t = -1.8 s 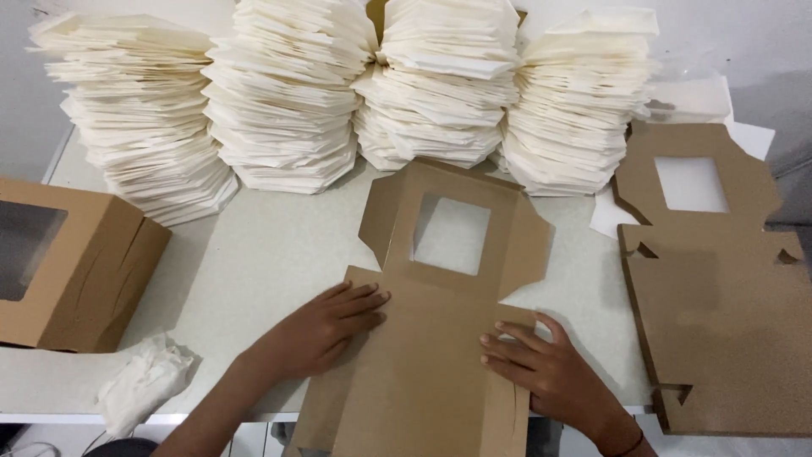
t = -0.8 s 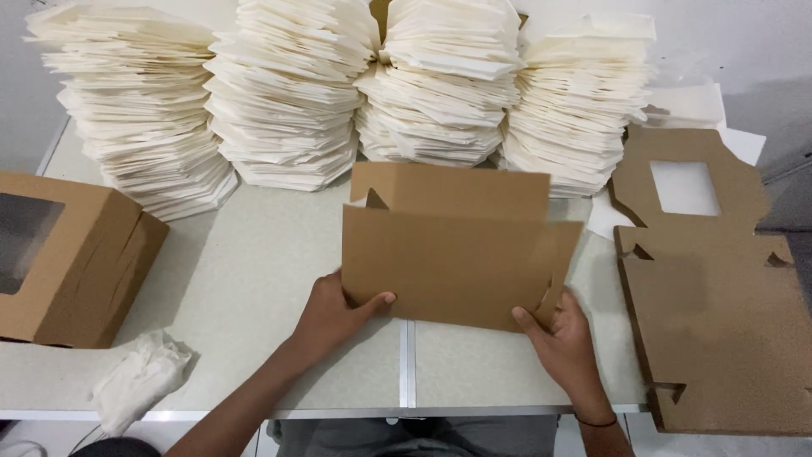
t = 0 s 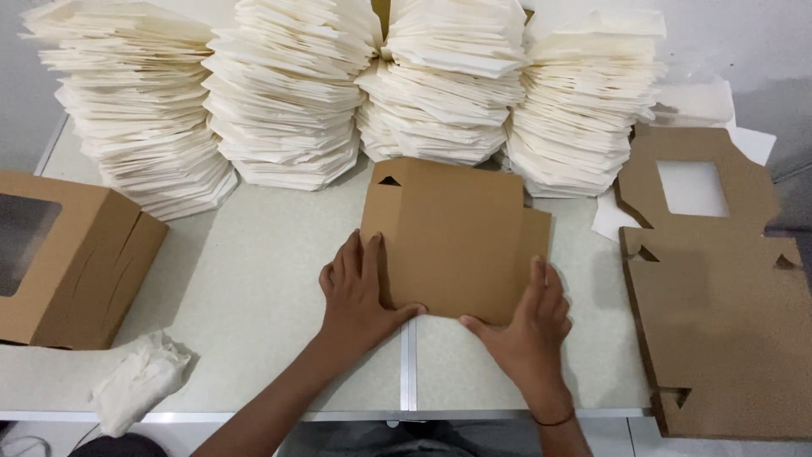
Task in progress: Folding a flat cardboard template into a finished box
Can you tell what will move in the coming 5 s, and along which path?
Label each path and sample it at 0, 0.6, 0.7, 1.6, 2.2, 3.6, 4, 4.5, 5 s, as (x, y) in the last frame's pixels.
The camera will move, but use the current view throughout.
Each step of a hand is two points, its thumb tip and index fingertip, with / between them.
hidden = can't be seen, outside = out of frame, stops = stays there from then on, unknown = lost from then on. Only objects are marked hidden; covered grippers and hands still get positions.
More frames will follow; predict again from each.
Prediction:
brown cardboard box template with window: (453, 241) (449, 236) (450, 236) (451, 241) (467, 272) (450, 323) (447, 319) (447, 243) (439, 233)
left hand: (428, 310)/(379, 236) (429, 308)/(373, 224) (429, 308)/(370, 224) (385, 309)/(360, 241) (391, 336)/(306, 242) (335, 321)/(319, 275) (374, 259)/(372, 232) (364, 186)/(343, 166) (365, 209)/(353, 180)
right hand: (463, 319)/(542, 259) (441, 315)/(530, 251) (444, 315)/(536, 250) (498, 322)/(569, 255) (550, 347)/(649, 308) (558, 312)/(594, 271) (515, 276)/(528, 243) (534, 200)/(540, 199) (517, 218)/(524, 192)

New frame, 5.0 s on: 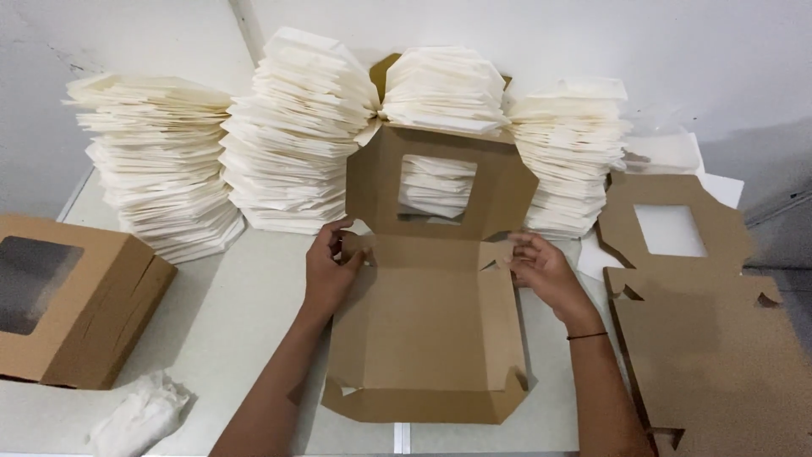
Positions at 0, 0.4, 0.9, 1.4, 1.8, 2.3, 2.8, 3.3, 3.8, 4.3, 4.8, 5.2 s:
brown cardboard box template with window: (431, 273) (434, 270) (434, 270) (438, 278) (433, 273) (395, 264) (383, 265) (399, 266) (404, 268) stops
left hand: (362, 251)/(351, 224) (355, 239)/(334, 221) (505, 328)/(495, 299) (548, 318)/(520, 325) (498, 307)/(495, 316) (459, 284)/(460, 292) (450, 285)/(452, 293) (465, 302)/(454, 266) (471, 303)/(460, 260) (476, 299)/(451, 254) stops
right hand: (505, 258)/(511, 234) (507, 251)/(507, 243) (517, 241)/(513, 248) (518, 236)/(516, 247) (514, 244)/(510, 253) (485, 369)/(493, 282) (491, 288)/(495, 245) (481, 243)/(482, 226) (478, 260)/(467, 241) (473, 253)/(464, 242) (475, 252)/(465, 241) (475, 259)/(465, 246)

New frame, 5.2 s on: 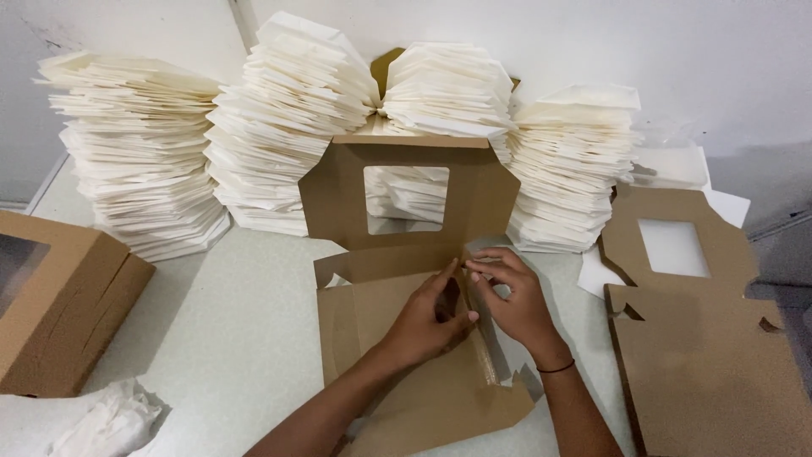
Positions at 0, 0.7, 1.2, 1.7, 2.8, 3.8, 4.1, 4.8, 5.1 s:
brown cardboard box template with window: (403, 279) (399, 288) (403, 287) (449, 285) (450, 288) (464, 295) (461, 289) (473, 290) (478, 288)
left hand: (473, 313)/(452, 260) (474, 313)/(459, 261) (471, 317)/(472, 279) (382, 255)/(381, 269) (373, 239)/(376, 248) (377, 235)/(384, 265) (378, 243)/(390, 253) (390, 257)/(412, 258) (402, 264)/(409, 268)
right hand: (476, 272)/(465, 258) (480, 287)/(466, 279) (480, 283)/(481, 279) (516, 279)/(514, 266) (515, 280)/(509, 267) (527, 275)/(522, 268) (524, 276)/(534, 249) (530, 273)/(540, 253) (536, 270)/(547, 250)

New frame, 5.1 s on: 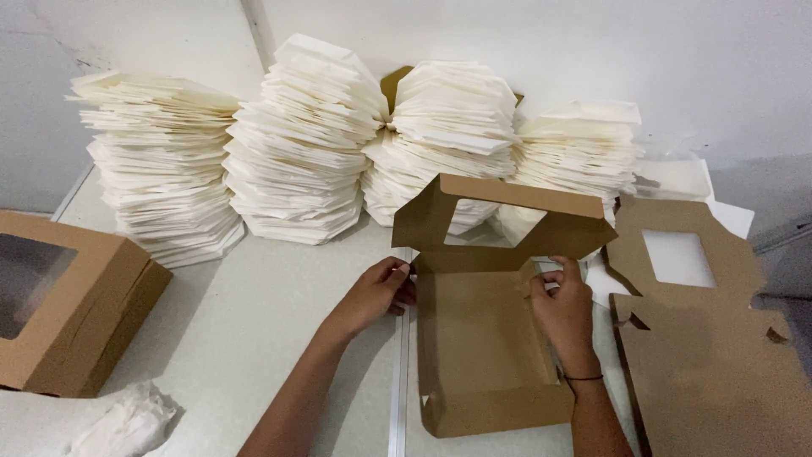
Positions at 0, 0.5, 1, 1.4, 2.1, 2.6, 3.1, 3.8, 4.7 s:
brown cardboard box template with window: (485, 294) (483, 289) (484, 294) (483, 296) (478, 322) (466, 320) (457, 300) (456, 305) (461, 317)
left hand: (411, 270)/(417, 275) (416, 269)/(417, 282) (424, 272)/(419, 279) (420, 279)/(417, 284) (400, 280)/(405, 273) (406, 267)/(409, 253) (408, 254)/(405, 272) (412, 248)/(414, 250) (425, 280)/(429, 273)
right hand: (541, 277)/(552, 259) (541, 278)/(552, 258) (539, 278)/(551, 258) (539, 279)/(550, 258) (532, 275)/(537, 263) (519, 266)/(526, 288) (503, 263)/(505, 296) (501, 269)/(516, 287) (454, 325)/(468, 287)

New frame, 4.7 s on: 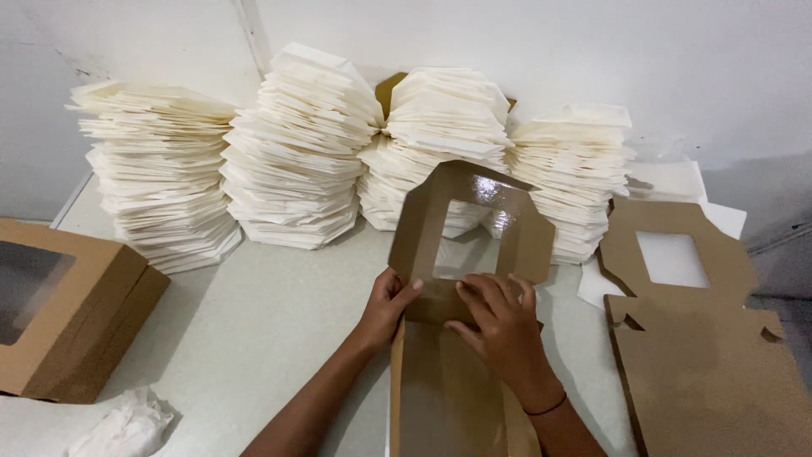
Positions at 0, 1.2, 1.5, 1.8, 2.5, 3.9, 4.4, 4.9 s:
brown cardboard box template with window: (454, 317) (459, 334) (467, 332) (455, 324) (433, 280) (436, 281) (437, 278) (440, 284)
left hand: (419, 281)/(423, 275) (431, 324)/(448, 310) (438, 312)/(414, 318) (407, 288)/(385, 301) (368, 245)/(364, 251) (375, 250)/(372, 266) (375, 249)/(372, 266) (385, 251)/(379, 268)
right hand: (448, 325)/(461, 287) (450, 320)/(452, 317) (448, 327)/(460, 312) (470, 322)/(482, 303) (519, 262)/(498, 289) (511, 271)/(497, 285) (515, 282)/(494, 281) (498, 283)/(492, 290)

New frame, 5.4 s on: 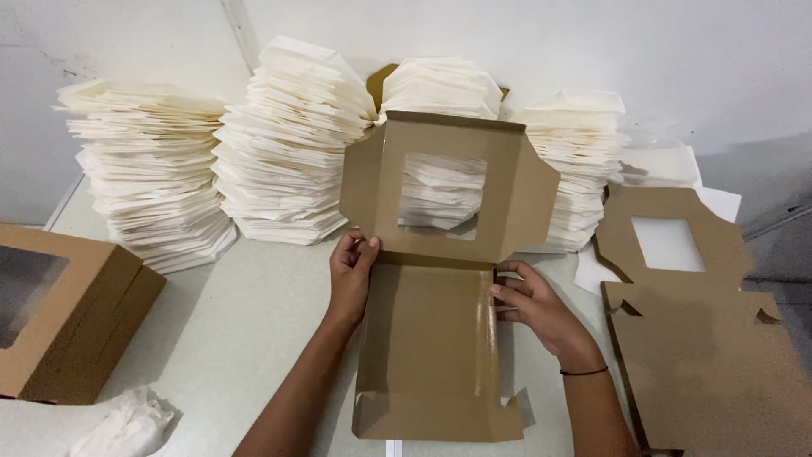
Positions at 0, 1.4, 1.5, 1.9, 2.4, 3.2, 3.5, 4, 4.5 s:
brown cardboard box template with window: (434, 273) (368, 200) (369, 200) (371, 198) (381, 204) (392, 207) (400, 216) (398, 212) (410, 215)
left hand: (370, 240)/(370, 244) (314, 222)/(324, 218) (315, 219)/(330, 232) (316, 224)/(330, 240) (315, 244)/(319, 223) (335, 226)/(336, 209) (343, 239)/(338, 232) (339, 224)/(332, 225) (353, 236)/(354, 212)
right hand: (488, 283)/(490, 272) (495, 296)/(487, 257) (493, 299)/(487, 254) (499, 286)/(485, 248) (487, 277)/(488, 247) (508, 270)/(499, 242) (508, 269)/(501, 244) (493, 279)/(497, 244) (510, 265)/(511, 246)

